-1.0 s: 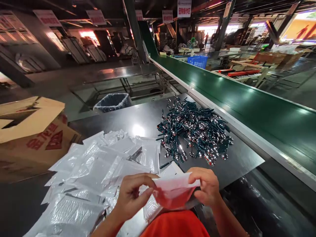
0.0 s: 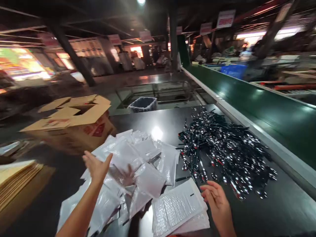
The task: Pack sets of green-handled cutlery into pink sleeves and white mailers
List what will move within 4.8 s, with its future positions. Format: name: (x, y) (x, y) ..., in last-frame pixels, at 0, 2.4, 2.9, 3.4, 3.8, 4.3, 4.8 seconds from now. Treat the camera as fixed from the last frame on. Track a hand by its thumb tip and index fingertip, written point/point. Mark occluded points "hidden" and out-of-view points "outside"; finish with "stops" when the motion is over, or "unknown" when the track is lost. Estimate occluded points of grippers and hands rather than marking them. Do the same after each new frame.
bunch of green-handled spoons: hidden hidden (220, 149) (231, 158) (204, 183) (203, 184) (187, 196)
right hand: (205, 188)/(206, 183) (208, 147)/(203, 146) (218, 148)/(215, 146) (227, 155)/(229, 153) (214, 175)/(215, 172) (215, 176)/(217, 175) (196, 186)/(196, 182)

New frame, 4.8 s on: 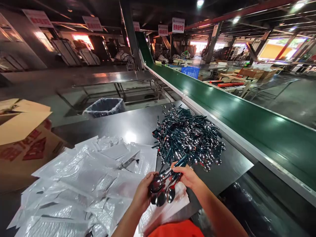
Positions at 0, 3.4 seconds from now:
right hand: (172, 169)/(172, 167) (176, 151)/(173, 153)

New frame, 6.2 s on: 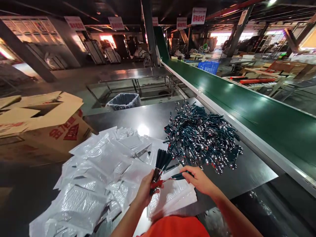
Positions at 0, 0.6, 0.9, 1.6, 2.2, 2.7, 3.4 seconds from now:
bunch of green-handled spoons: (159, 170) (166, 180) (165, 178) (157, 169) (165, 178) (165, 180) (170, 184)
left hand: (156, 167)/(159, 176) (163, 174)/(166, 185) (159, 173)/(163, 182) (153, 169)/(159, 173) (161, 171)/(167, 183) (160, 175)/(164, 187) (163, 179)/(168, 191)
right hand: (183, 173)/(179, 176) (185, 176)/(178, 176) (184, 176)/(178, 169) (189, 158)/(192, 165) (179, 165)/(181, 161) (178, 168)/(179, 160) (180, 176)/(175, 164)

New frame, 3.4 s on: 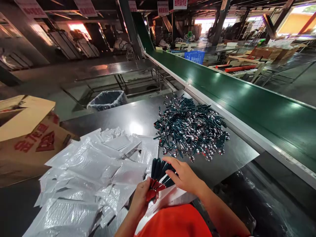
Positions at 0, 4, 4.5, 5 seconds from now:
bunch of green-handled spoons: (158, 179) hidden (194, 182) (188, 176)
white bubble mailer: (169, 197) (169, 197) (167, 191) (159, 191)

